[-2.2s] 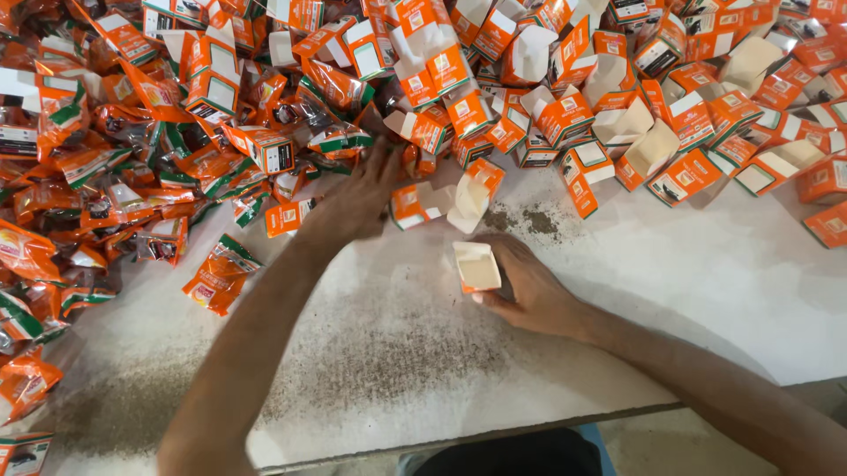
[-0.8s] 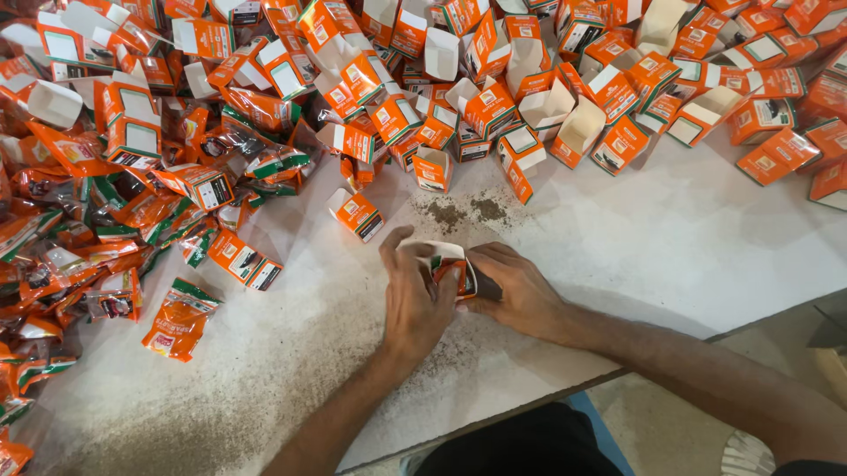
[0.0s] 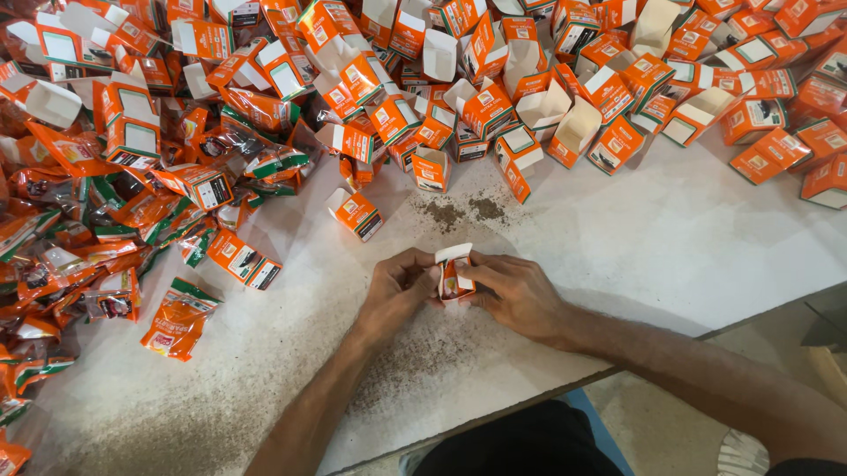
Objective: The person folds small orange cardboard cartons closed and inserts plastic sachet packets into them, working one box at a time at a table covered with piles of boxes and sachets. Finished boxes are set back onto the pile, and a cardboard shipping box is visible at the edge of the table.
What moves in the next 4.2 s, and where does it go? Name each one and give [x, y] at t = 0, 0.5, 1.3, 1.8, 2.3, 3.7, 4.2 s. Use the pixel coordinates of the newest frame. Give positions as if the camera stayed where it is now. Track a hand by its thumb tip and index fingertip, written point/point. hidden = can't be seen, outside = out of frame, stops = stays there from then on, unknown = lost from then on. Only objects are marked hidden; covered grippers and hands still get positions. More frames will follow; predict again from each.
small orange carton: [455, 274] [445, 291] [567, 229] [605, 230] stops
small orange carton: [355, 214] [355, 214] [352, 229] [433, 261] [426, 280] [423, 279] [429, 286]
orange and green sachet: hidden hidden hidden hidden [370, 268] [425, 282] hidden
left hand: [437, 268]/[444, 268] [445, 307]/[446, 273] [373, 253]/[345, 221] [354, 193]/[348, 154] [376, 284]/[363, 267] [424, 297]/[418, 279] [413, 276]/[416, 257]
right hand: [472, 301]/[460, 268] [453, 301]/[472, 260] [475, 281]/[485, 238] [438, 291]/[443, 236] [436, 313]/[435, 266] [435, 313]/[427, 277] [434, 310]/[440, 281]

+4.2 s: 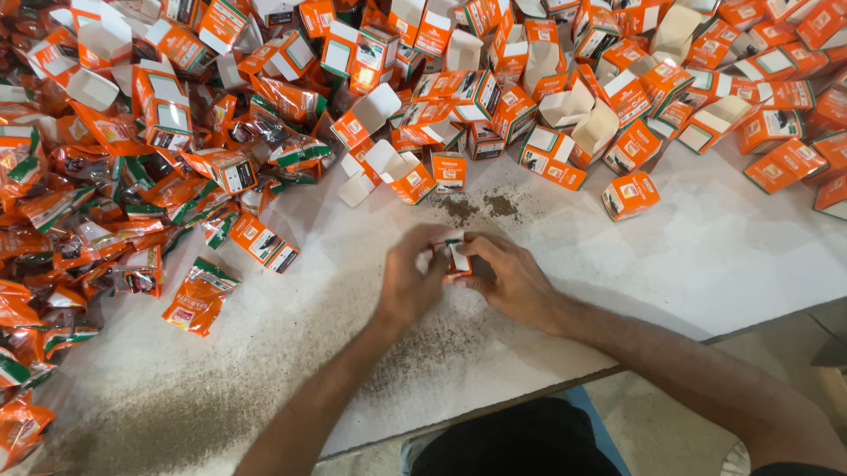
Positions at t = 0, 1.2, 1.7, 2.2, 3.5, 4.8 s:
small orange carton: [454, 258] [606, 169] stops
small orange carton: [449, 172] [456, 173] [467, 253] [452, 257] [446, 251] [455, 261]
orange and green sachet: hidden hidden hidden [333, 217] [454, 262] hidden
left hand: [439, 249]/[442, 231] [456, 183]/[462, 152] [330, 170]/[341, 123] [333, 228]/[324, 213] [446, 255]/[424, 235] [453, 276]/[450, 265]
right hand: [458, 283]/[465, 254] [497, 245]/[522, 185] [463, 279]/[472, 230] [459, 287]/[462, 233] [461, 289]/[466, 230] [464, 280]/[467, 249]

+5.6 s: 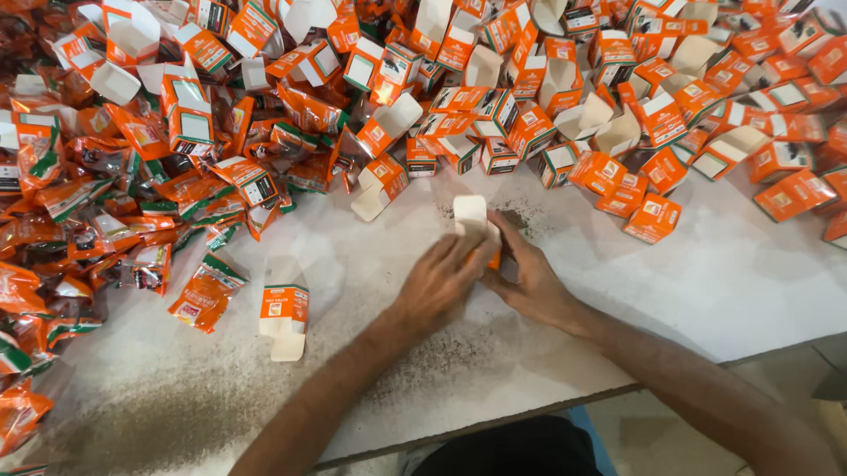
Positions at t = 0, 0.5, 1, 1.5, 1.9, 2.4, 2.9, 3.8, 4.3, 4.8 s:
small orange carton: [652, 218] [652, 218] [652, 218] [652, 218] [652, 218] [652, 218] [652, 218] [652, 218] [652, 218] [702, 226]
small orange carton: [622, 194] [622, 194] [622, 194] [622, 194] [622, 194] [622, 194] [622, 194] [622, 194] [622, 194] [674, 234]
small orange carton: [597, 173] [597, 173] [597, 173] [597, 173] [597, 173] [597, 173] [597, 173] [597, 173] [621, 198] [693, 259]
small orange carton: [476, 231] [469, 260] [475, 264] [457, 256] [452, 265] [449, 262] [450, 262] [453, 271] [541, 233] [647, 282]
left hand: [456, 272]/[478, 236] [358, 185]/[355, 149] [459, 298]/[446, 297] [463, 267]/[463, 250] [452, 254]/[446, 241] [442, 259]/[444, 236] [445, 253]/[452, 227] [452, 305]/[454, 285] [437, 293]/[433, 261] [463, 278]/[437, 233]
right hand: [477, 275]/[488, 212] [470, 290]/[471, 242] [468, 295]/[465, 258] [465, 299]/[461, 251] [464, 293]/[469, 239] [469, 293]/[453, 259] [467, 290]/[468, 266] [465, 295]/[471, 256] [524, 253]/[547, 207] [630, 308]/[645, 248]

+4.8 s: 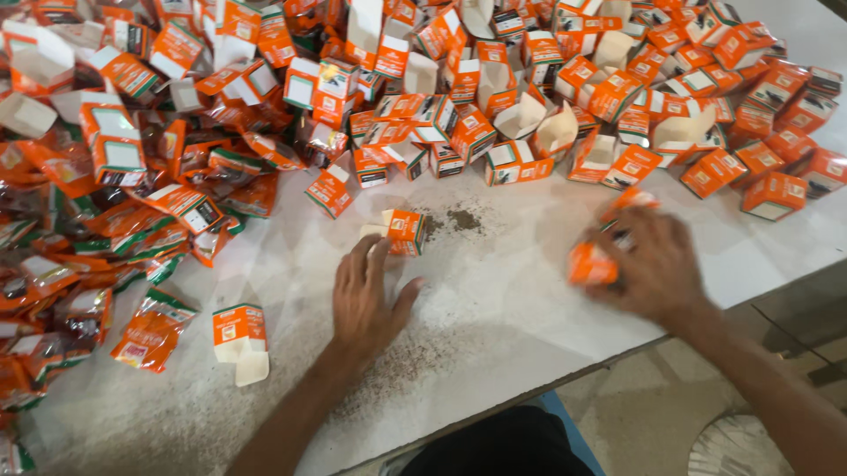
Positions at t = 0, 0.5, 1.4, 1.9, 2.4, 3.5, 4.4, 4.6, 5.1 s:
small orange carton: [401, 231] [423, 251] [419, 275] [416, 268] [415, 266] [424, 273] [567, 164] stops
small orange carton: [331, 189] [331, 189] [331, 189] [331, 189] [331, 189] [331, 189] [420, 262] [421, 273] [417, 267]
orange and green sachet: hidden hidden [394, 306] [425, 274] hidden hidden hidden hidden hidden
orange and green sachet: hidden hidden hidden hidden [247, 198] [247, 198] [247, 198] [278, 213] [364, 255]
left hand: [420, 280]/[388, 239] [370, 261]/[368, 234] [391, 301]/[380, 295] [416, 280]/[411, 265] [415, 268]/[416, 256] [419, 295]/[416, 284] [385, 254]/[377, 192] [271, 217]/[265, 166] [374, 271]/[362, 252]
right hand: [581, 291]/[588, 233] [436, 282]/[434, 236] [435, 304]/[426, 258] [430, 306]/[423, 256] [431, 301]/[418, 256] [429, 300]/[441, 260] [439, 285]/[432, 224] [430, 297]/[433, 226] [443, 289]/[440, 233]

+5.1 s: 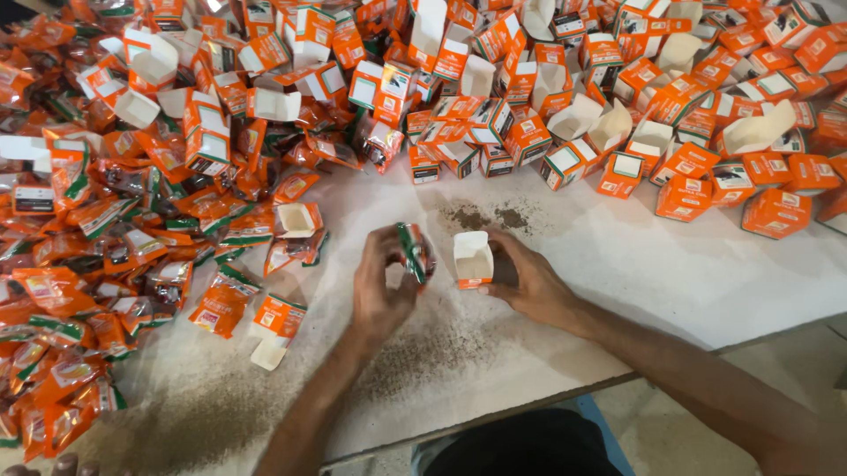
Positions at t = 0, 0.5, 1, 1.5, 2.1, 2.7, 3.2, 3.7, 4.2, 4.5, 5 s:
small orange carton: [472, 260] [468, 266] [466, 258] [465, 262] [472, 269] [567, 163] hidden hidden hidden hidden hidden
small orange carton: hidden hidden hidden [459, 156] [459, 156] [459, 156] [478, 260] [467, 270] [468, 269] [468, 271] [466, 260]
orange and green sachet: [414, 251] [473, 273] [473, 265] hidden hidden hidden hidden hidden hidden hidden hidden
orange and green sachet: [296, 251] [296, 251] [296, 251] [296, 251] [296, 251] [296, 251] [296, 251] [310, 251] [322, 252] [396, 266] [478, 274]
left hand: [421, 268]/[411, 249] [460, 292]/[463, 263] [468, 252]/[452, 239] [456, 260]/[459, 259] [472, 281]/[469, 267] [454, 205]/[430, 166] [459, 256]/[466, 231] [336, 217]/[289, 182] [312, 287]/[327, 231] [394, 281]/[392, 254] [461, 289]/[464, 261]
right hand: [485, 292]/[486, 236] [480, 298]/[478, 256] [481, 296]/[483, 238] [483, 294]/[469, 262] [478, 291]/[488, 254] [525, 223]/[551, 181] [477, 273]/[497, 200] [472, 295]/[474, 245] [473, 298]/[468, 250] stops

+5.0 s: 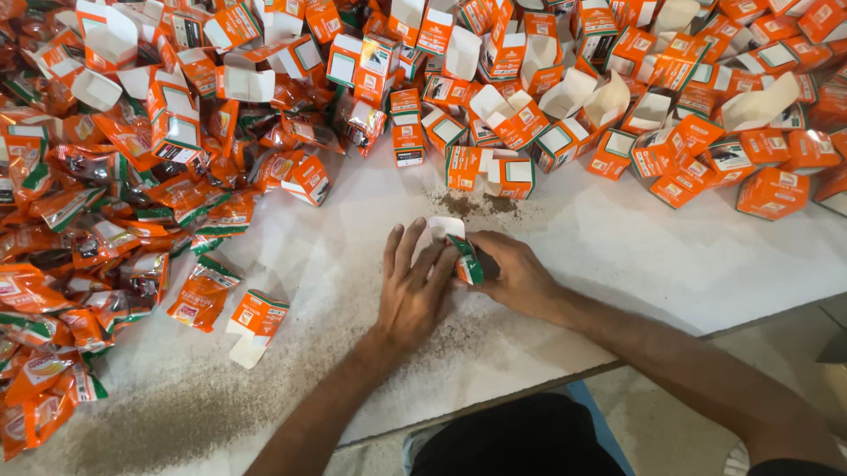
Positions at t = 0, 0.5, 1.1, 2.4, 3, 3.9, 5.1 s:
small orange carton: [453, 246] [450, 246] [446, 247] [458, 253] [633, 128] [618, 130] [618, 130]
small orange carton: [510, 175] [510, 175] [510, 175] [510, 175] [510, 175] [455, 253] [446, 258]
small orange carton: [463, 168] [463, 168] [463, 168] [463, 168] [472, 162] [440, 216] [440, 216]
orange and green sachet: [464, 260] [453, 251] [445, 250] hidden hidden hidden hidden
orange and green sachet: [360, 123] [360, 123] [360, 123] [360, 123] [360, 123] [359, 128] [450, 261]
left hand: [449, 276]/[451, 247] [448, 252]/[422, 217] [433, 256]/[449, 238] [450, 284]/[451, 269] [466, 202]/[473, 164] [382, 123]/[371, 107] [443, 256]/[435, 239]
right hand: [459, 284]/[459, 240] [467, 282]/[464, 226] [474, 276]/[450, 235] [466, 278]/[463, 233] [522, 210]/[531, 159] [468, 285]/[461, 233] [458, 292]/[464, 236]

